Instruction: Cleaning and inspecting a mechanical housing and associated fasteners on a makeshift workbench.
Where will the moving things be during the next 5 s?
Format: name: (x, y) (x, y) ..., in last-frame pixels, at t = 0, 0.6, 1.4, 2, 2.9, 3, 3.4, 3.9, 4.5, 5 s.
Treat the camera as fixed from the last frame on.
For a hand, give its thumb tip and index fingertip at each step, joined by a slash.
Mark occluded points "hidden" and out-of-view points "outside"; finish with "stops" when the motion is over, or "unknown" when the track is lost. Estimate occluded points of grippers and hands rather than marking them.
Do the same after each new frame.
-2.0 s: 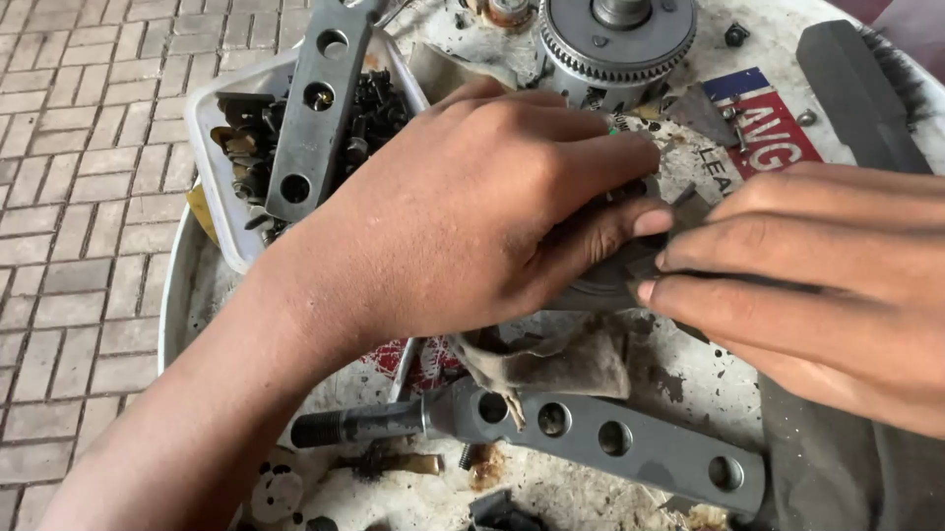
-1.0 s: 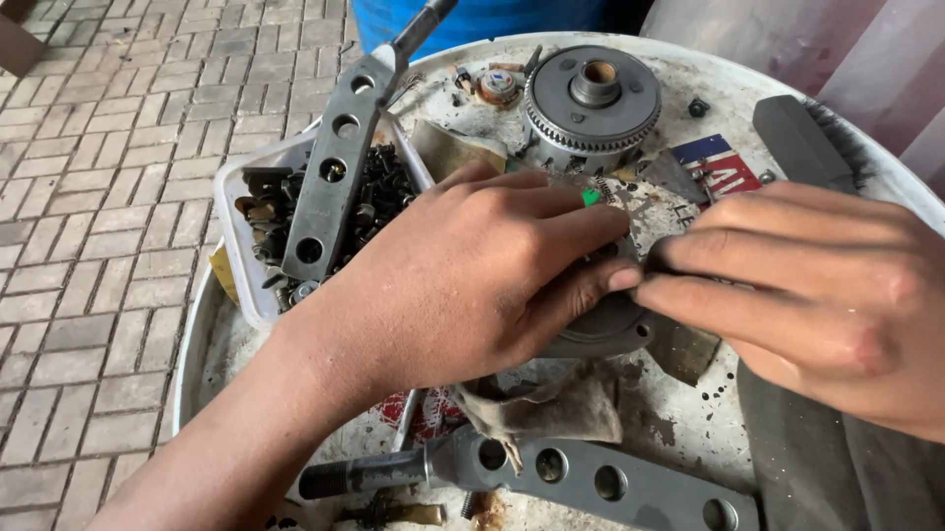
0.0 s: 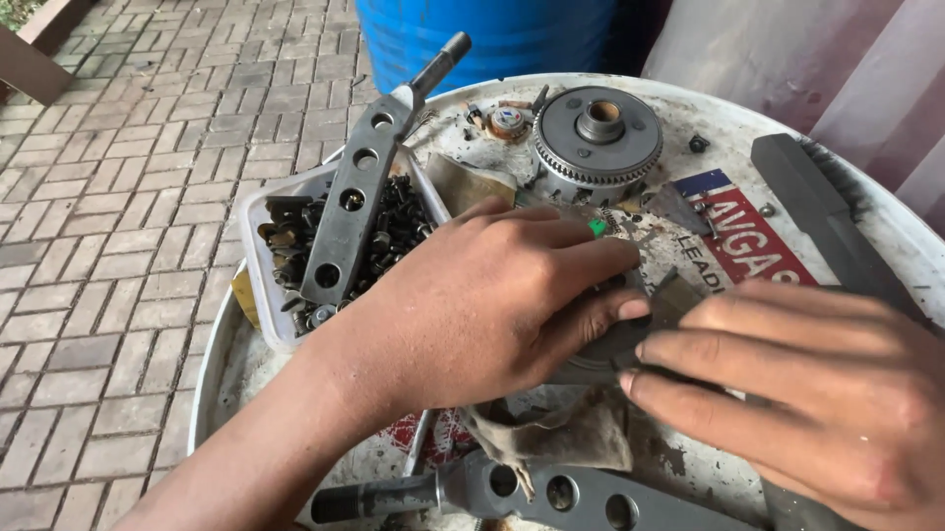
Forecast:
small dark piece of sandpaper: (626, 361) (630, 360) (643, 334) (643, 333) (637, 368) (634, 374) (665, 299) (662, 301) hidden hidden
left hand: (640, 310)/(606, 284) (642, 312)/(612, 287) (649, 309)/(612, 284) (650, 308)/(615, 288) (649, 309)/(615, 282) (649, 309)/(622, 282) (651, 307)/(616, 287) (640, 305)/(629, 282) (647, 307)/(615, 291) (645, 313)/(623, 287)
right hand: (684, 421)/(638, 386) (668, 399)/(635, 376) (669, 365)/(646, 349) (667, 372)/(650, 349) (708, 493)/(638, 399) (685, 400)/(637, 389) (682, 316)/(654, 301) (677, 324)/(658, 301) (681, 344)/(654, 332) (677, 358)/(667, 347)

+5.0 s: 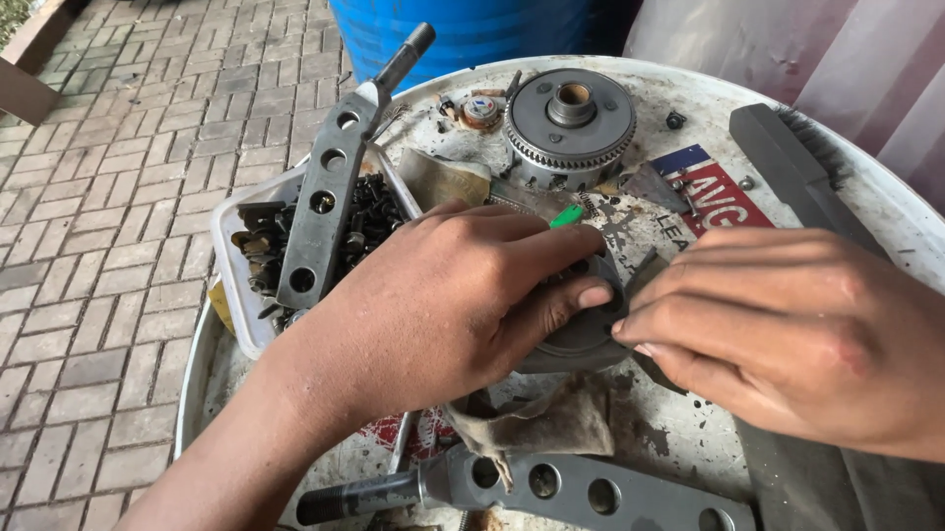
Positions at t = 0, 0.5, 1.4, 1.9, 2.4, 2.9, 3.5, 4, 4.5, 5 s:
small dark piece of sandpaper: hidden hidden (616, 316) (613, 317) (545, 265) (496, 274) (500, 298) (496, 268) (501, 268) (509, 270)
left hand: (595, 298)/(577, 273) (598, 296)/(575, 275) (599, 289)/(560, 267) (628, 373)/(577, 319) (545, 277)/(534, 257) (511, 294)/(488, 281) (554, 320)/(513, 305) (533, 282)/(515, 269) (526, 286)/(502, 292) (538, 283)/(493, 319)
right hand: (634, 340)/(625, 330) (633, 341)/(622, 327) (630, 331)/(623, 312) (633, 329)/(621, 312) (624, 315)/(627, 230) (628, 335)/(599, 250) (646, 327)/(599, 252) (646, 334)/(598, 254) (645, 341)/(598, 253) (637, 337)/(597, 249)

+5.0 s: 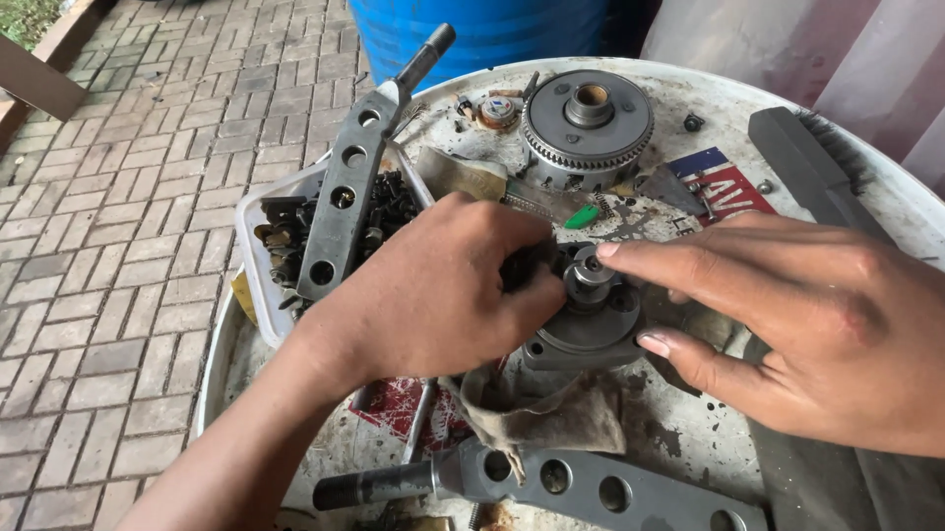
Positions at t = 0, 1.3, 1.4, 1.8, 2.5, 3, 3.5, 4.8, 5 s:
small dark piece of sandpaper: (526, 267) (518, 269) (505, 260) (522, 271) (517, 277) (525, 284) (522, 278) (522, 270) (518, 267)
left hand: (554, 280)/(509, 314) (546, 283)/(496, 307) (533, 272)/(485, 299) (558, 285)/(507, 310) (547, 286)/(503, 317) (553, 302)/(512, 310) (554, 295)/(517, 316) (552, 286)/(520, 301) (541, 277)/(495, 290)
right hand: (651, 336)/(614, 248) (646, 335)/(609, 254) (648, 339)/(608, 255) (647, 337)/(610, 255) (649, 335)/(610, 256) (649, 341)/(611, 255) (650, 345)/(610, 255) (669, 315)/(609, 254) (668, 315)/(609, 251)

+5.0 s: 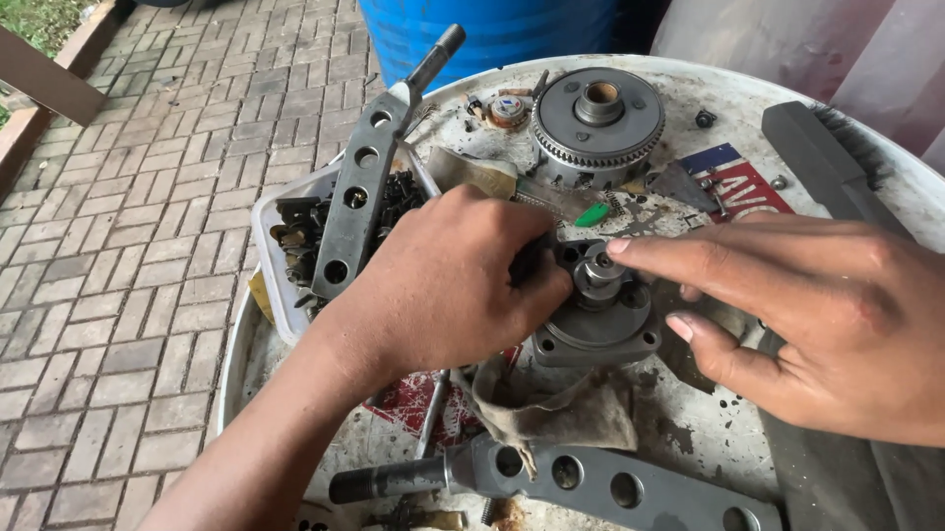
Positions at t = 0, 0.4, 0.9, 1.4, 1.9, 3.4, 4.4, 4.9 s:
small dark piece of sandpaper: (530, 261) (547, 271) (537, 265) (516, 251) (533, 266) (533, 272) (630, 296) (628, 307)
left hand: (552, 272)/(507, 285) (572, 277)/(528, 292) (564, 274)/(529, 298) (547, 261)/(505, 285) (558, 275)/(511, 296) (549, 269)/(529, 294) (593, 344)/(604, 317) (581, 346)/(582, 333)

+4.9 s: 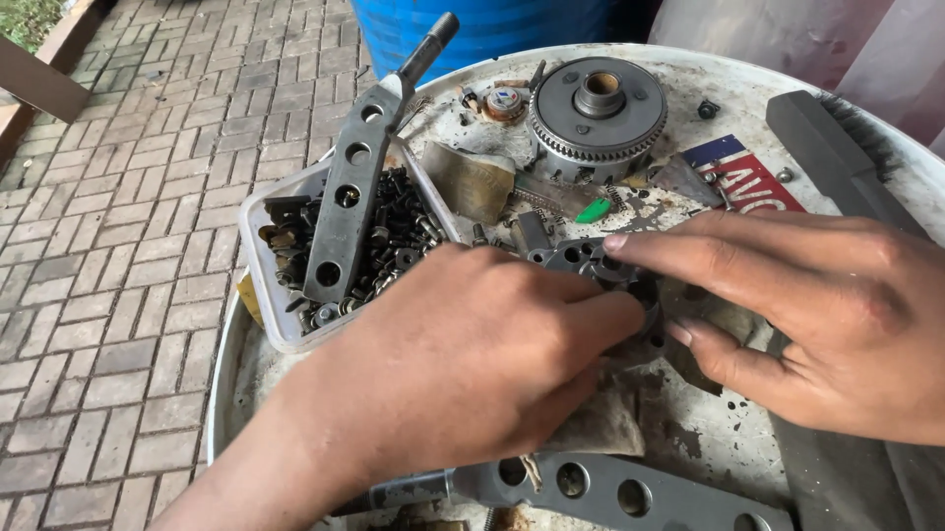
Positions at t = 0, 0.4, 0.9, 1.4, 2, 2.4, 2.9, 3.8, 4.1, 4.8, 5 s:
small dark piece of sandpaper: (638, 313) (627, 323) (613, 347) (576, 344) (634, 348) (632, 353) (601, 340) (637, 344) (597, 311) hidden hidden
left hand: (589, 355)/(589, 341) (590, 340)/(586, 353) (572, 361)/(588, 367) (566, 340)/(579, 359) (612, 354)/(648, 340) (591, 349)/(617, 364) (590, 342)/(626, 335) (621, 345)/(647, 341) (583, 319)/(613, 310) (599, 354)/(585, 353) (603, 346)/(583, 345)
right hand: (677, 312)/(622, 247) (677, 315)/(619, 247) (674, 319)/(618, 248) (667, 320)/(614, 249) (684, 326)/(617, 245) (682, 322)/(613, 247) (685, 331)/(623, 255) (696, 328)/(624, 249) (688, 328)/(619, 248) (727, 315)/(616, 247) (722, 311)/(616, 245)

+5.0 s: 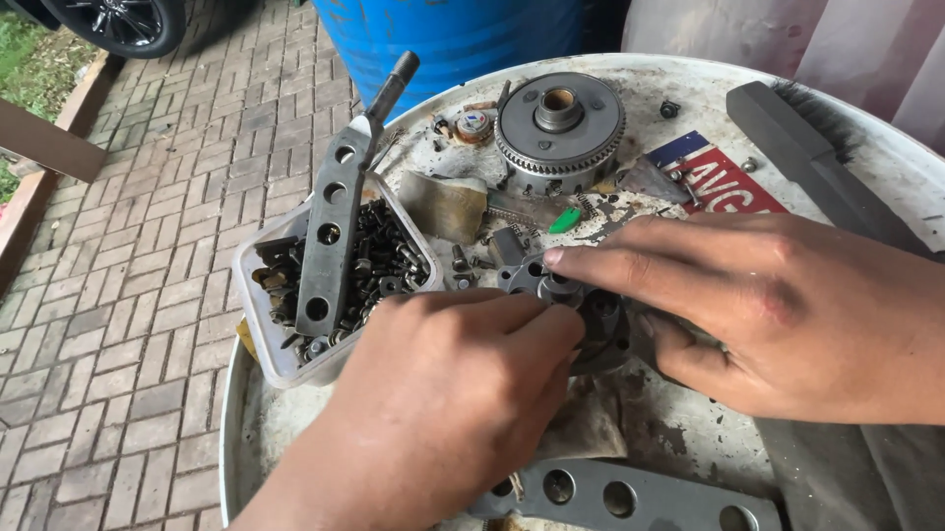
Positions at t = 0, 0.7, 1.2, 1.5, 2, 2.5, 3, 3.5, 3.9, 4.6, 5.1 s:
left hand: (557, 356)/(535, 357) (576, 348)/(591, 339) (525, 347)/(488, 371) (528, 358)/(517, 351) (524, 356)/(537, 351) (569, 354)/(565, 369) (554, 372)/(554, 376) (559, 358)/(564, 353) (416, 325)/(441, 357) (493, 334)/(497, 339) (511, 340)/(508, 341)
right hand: (670, 310)/(554, 261) (671, 312)/(556, 257) (660, 307)/(553, 259) (666, 311)/(557, 261) (674, 322)/(551, 262) (644, 317)/(554, 258) (655, 322)/(555, 259) (670, 326)/(558, 257) (656, 320)/(556, 259) stops

